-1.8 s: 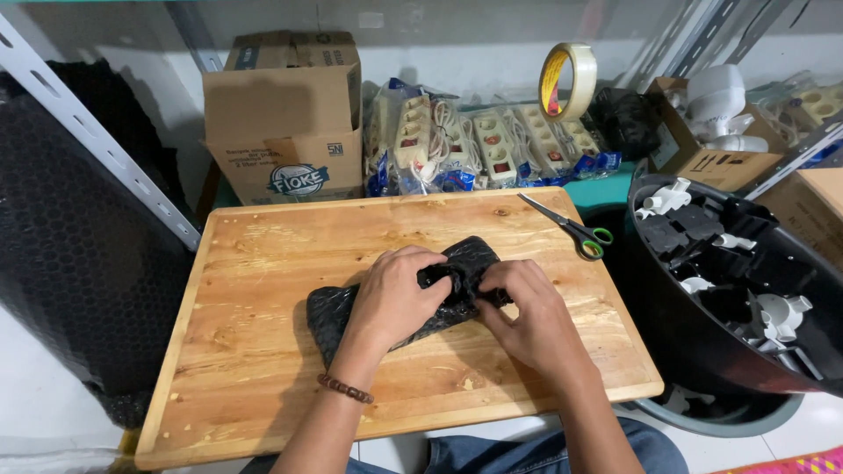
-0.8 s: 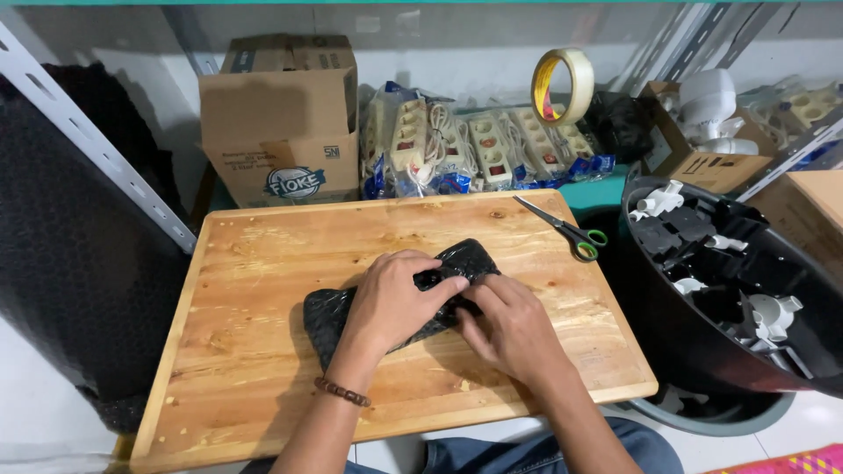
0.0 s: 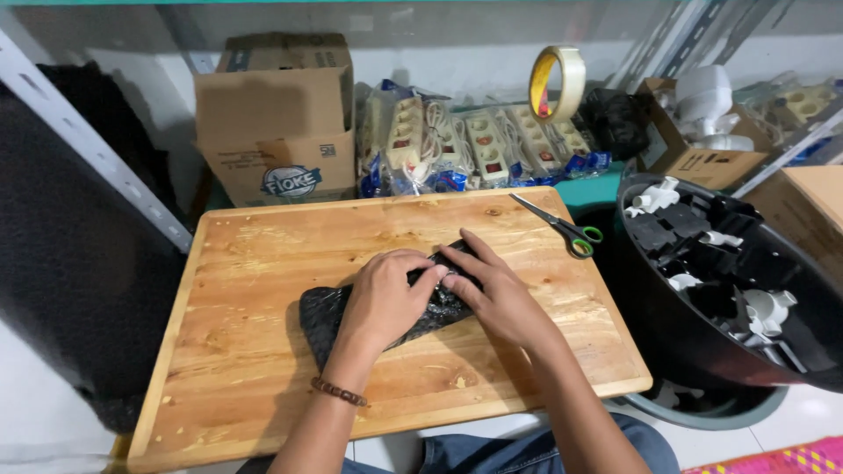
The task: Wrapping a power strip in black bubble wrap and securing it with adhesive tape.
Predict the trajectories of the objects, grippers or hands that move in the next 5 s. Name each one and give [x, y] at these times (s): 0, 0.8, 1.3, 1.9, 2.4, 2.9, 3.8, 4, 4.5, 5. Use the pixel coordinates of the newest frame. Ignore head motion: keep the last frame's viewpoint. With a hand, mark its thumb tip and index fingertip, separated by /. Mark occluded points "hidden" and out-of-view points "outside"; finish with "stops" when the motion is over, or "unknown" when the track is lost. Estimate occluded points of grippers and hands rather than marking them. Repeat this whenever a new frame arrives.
black bubble-wrapped power strip: [398, 302] [395, 302] [394, 305] [386, 273] [390, 270] [388, 269] stops
piece of clear tape: hidden hidden hidden hidden outside outside [441, 285] stops
left hand: [440, 270]/[436, 265] [443, 291]/[438, 270] [457, 296]/[435, 270] [430, 270]/[421, 242] [434, 273]/[422, 247] [434, 271]/[421, 246] [433, 273]/[420, 248] [430, 273]/[419, 248] [428, 272]/[418, 248] [444, 263]/[421, 251]
right hand: [446, 280]/[438, 247] [442, 287]/[450, 247] [455, 304]/[451, 254] [452, 266]/[445, 217] outside/[408, 13] outside/[407, 18] [444, 267]/[455, 295] [442, 269]/[446, 294] [438, 268]/[444, 299] [439, 271]/[451, 302]

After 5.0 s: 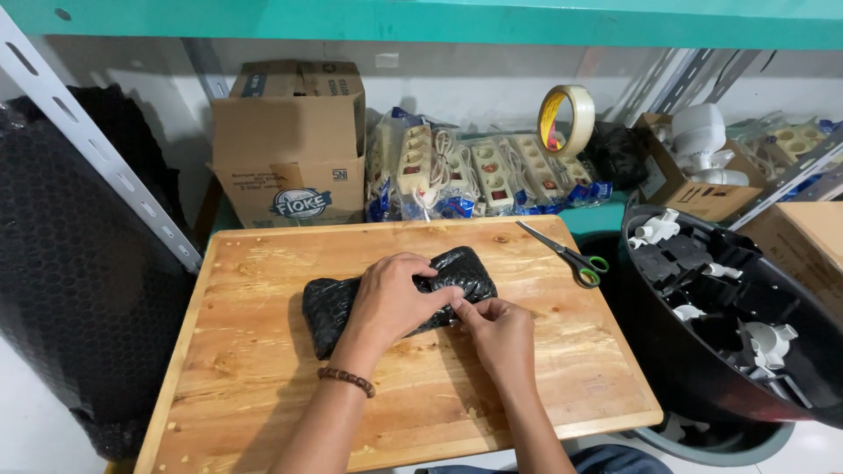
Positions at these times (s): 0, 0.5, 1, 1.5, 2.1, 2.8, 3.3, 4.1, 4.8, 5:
black bubble-wrapped power strip: [399, 299] [400, 299] [398, 301] [403, 300] [403, 313] [397, 297] [393, 297] [400, 281] stops
left hand: [461, 291]/[436, 278] [449, 294]/[434, 274] [446, 300]/[434, 273] [444, 302]/[431, 276] [459, 326]/[445, 302] [444, 301]/[432, 258] [435, 305]/[427, 262] [439, 288]/[439, 251] [439, 284]/[430, 245] [440, 284]/[430, 245]
right hand: [455, 299]/[466, 331] [447, 321]/[466, 326] [449, 320]/[486, 258] [458, 257]/[470, 235] [460, 281]/[456, 270] [452, 292]/[459, 280] [447, 296]/[465, 283] [455, 215]/[456, 209] [391, 28]/[391, 53] [390, 34]/[390, 54]

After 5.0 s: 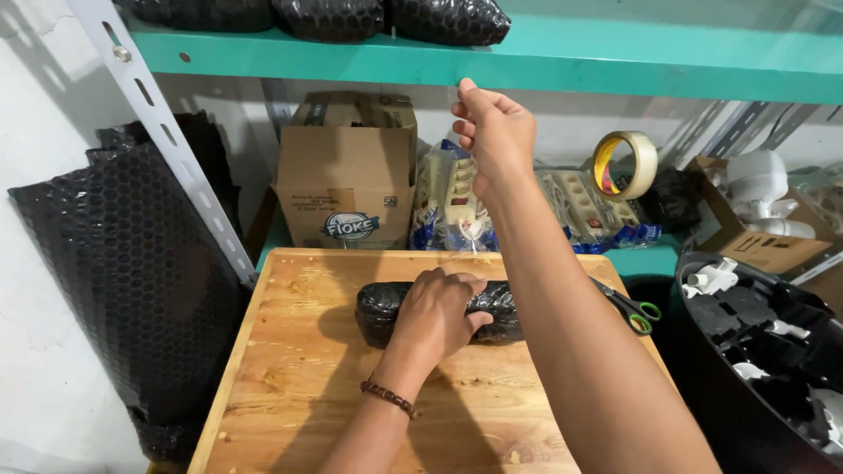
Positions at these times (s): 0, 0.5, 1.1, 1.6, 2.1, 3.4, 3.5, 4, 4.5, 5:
piece of clear tape: [460, 90] [460, 83] [494, 267] [497, 298] [499, 300] [495, 300] [495, 302] [493, 313] stops
left hand: [488, 321]/[479, 280] [487, 321]/[479, 284] [484, 324]/[489, 276] [480, 325]/[499, 273] [486, 324]/[508, 279] [482, 323]/[491, 296] stops
right hand: [464, 82]/[462, 99] [463, 84]/[462, 101] [501, 281]/[502, 293] [500, 311]/[499, 321] [500, 310]/[499, 321] [494, 307]/[499, 325] [495, 310]/[499, 328] [492, 315]/[495, 325] [497, 315]/[516, 331] [495, 322]/[506, 295]

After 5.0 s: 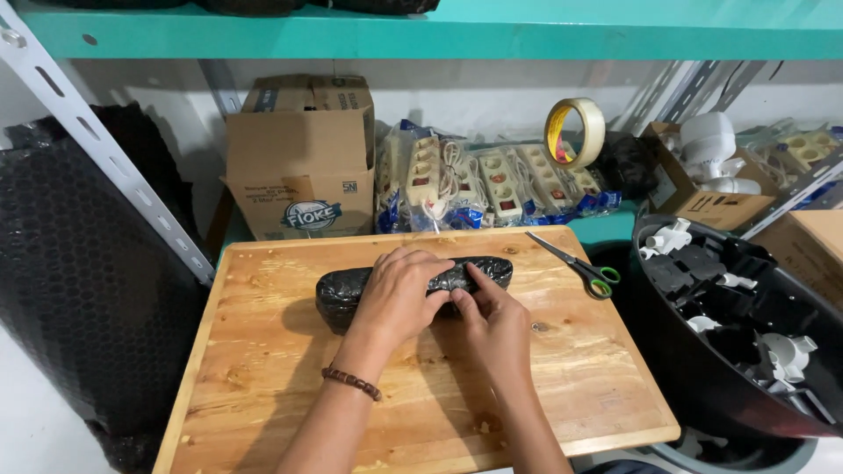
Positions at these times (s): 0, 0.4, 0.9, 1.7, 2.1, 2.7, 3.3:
black bubble-wrapped power strip: [414, 291] [412, 290] [414, 291] [415, 287] [414, 287] [415, 267] [429, 275]
left hand: [445, 297]/[453, 266] [441, 297]/[450, 266] [457, 291]/[455, 265] [446, 282]/[433, 237] [340, 272]/[330, 273] [345, 293]/[321, 282] [342, 212]/[314, 179]
right hand: [460, 296]/[469, 268] [459, 300]/[473, 265] [454, 301]/[493, 238] [455, 304]/[488, 251] [456, 319]/[489, 257] [508, 286]/[506, 248] [524, 326]/[503, 254]

